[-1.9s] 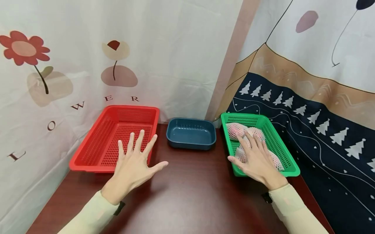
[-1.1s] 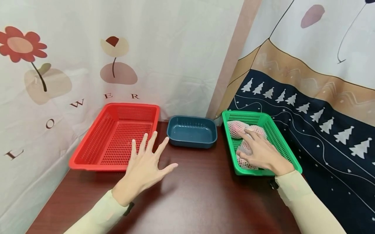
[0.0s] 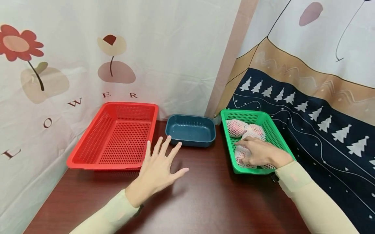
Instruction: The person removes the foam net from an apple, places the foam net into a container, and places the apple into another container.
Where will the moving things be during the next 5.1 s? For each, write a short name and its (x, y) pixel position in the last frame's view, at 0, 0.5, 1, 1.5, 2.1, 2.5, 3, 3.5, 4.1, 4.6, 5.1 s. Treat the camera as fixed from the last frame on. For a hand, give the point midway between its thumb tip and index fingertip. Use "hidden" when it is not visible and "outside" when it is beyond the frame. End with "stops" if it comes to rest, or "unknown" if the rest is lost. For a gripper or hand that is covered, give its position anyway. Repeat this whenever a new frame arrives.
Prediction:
left hand: (179, 156) (189, 156) (198, 155) (207, 156) (220, 156) (225, 156) (230, 156) unknown
right hand: (234, 153) (234, 156) (232, 156) (233, 157) (232, 160) stops

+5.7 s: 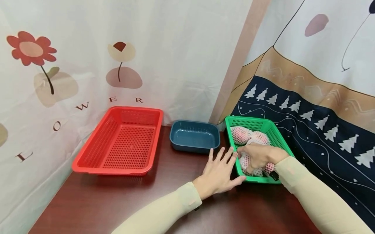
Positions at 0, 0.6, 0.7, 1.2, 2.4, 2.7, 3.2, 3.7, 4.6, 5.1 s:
red apple: (247, 162) (248, 159) (247, 158) (248, 155) (246, 142) (243, 140) (235, 141) (224, 148) (210, 159) (202, 164)
white foam net: (248, 163) (248, 161) (248, 159) (249, 155) (246, 143) (243, 140) (235, 142) (224, 148) (210, 159) (202, 165)
right hand: (239, 167) (239, 162) (239, 160) (241, 155) (241, 139) (238, 138) (229, 140) (219, 145) (205, 157) (196, 163)

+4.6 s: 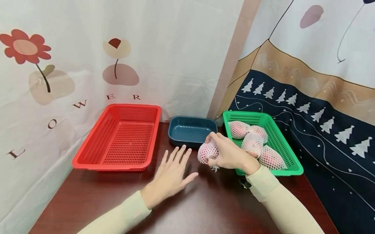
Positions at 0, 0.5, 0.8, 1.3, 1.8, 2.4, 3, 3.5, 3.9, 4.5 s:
red apple: (208, 153) (200, 159) (197, 162) (196, 164) (198, 162) stops
white foam net: (208, 154) (200, 160) (197, 162) (196, 164) (198, 162) stops
left hand: (189, 161) (183, 162) (181, 164) (180, 164) (179, 165) (180, 165) (183, 164) (182, 163) (180, 162) (181, 158)
right hand: (203, 152) (195, 159) (192, 160) (192, 160) (194, 156) (195, 156) (195, 160) (196, 161) (196, 161) (192, 160)

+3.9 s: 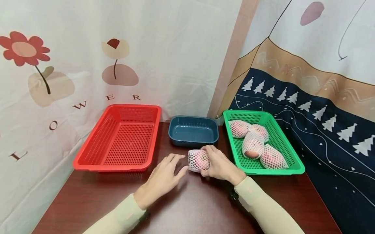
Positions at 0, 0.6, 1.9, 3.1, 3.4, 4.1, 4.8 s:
red apple: (200, 161) (198, 159) (193, 159) (186, 159) (186, 159) (184, 158) (182, 157)

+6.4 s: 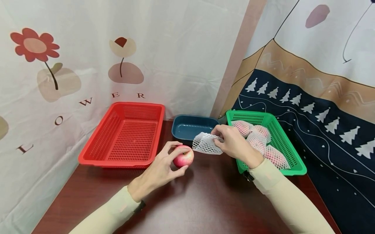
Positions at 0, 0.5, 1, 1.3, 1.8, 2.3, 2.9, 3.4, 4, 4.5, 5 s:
white foam net: (207, 144) (207, 137) (206, 132) (205, 130) (205, 125) (204, 123) (201, 122) (200, 127) (199, 131) stops
right hand: (207, 139) (207, 132) (205, 127) (205, 124) (204, 120) (202, 118) (199, 118) (197, 123) (195, 132) (192, 136) (193, 136)

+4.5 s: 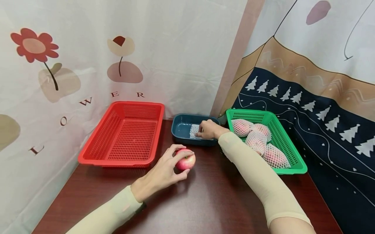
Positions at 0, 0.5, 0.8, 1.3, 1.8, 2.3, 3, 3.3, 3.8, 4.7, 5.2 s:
red apple: (185, 159) (186, 160) (186, 159) (187, 159) (187, 157) (185, 154) (178, 146) (175, 143) (169, 134) (158, 121) (155, 115)
left hand: (186, 163) (187, 163) (187, 163) (188, 162) (188, 159) (186, 157) (179, 147) (176, 144) (169, 134) (156, 120) (154, 114)
right hand: (192, 135) (193, 135) (193, 134) (194, 132) (195, 133) (196, 135) (199, 138) (201, 139) (206, 139) (214, 134) (220, 132)

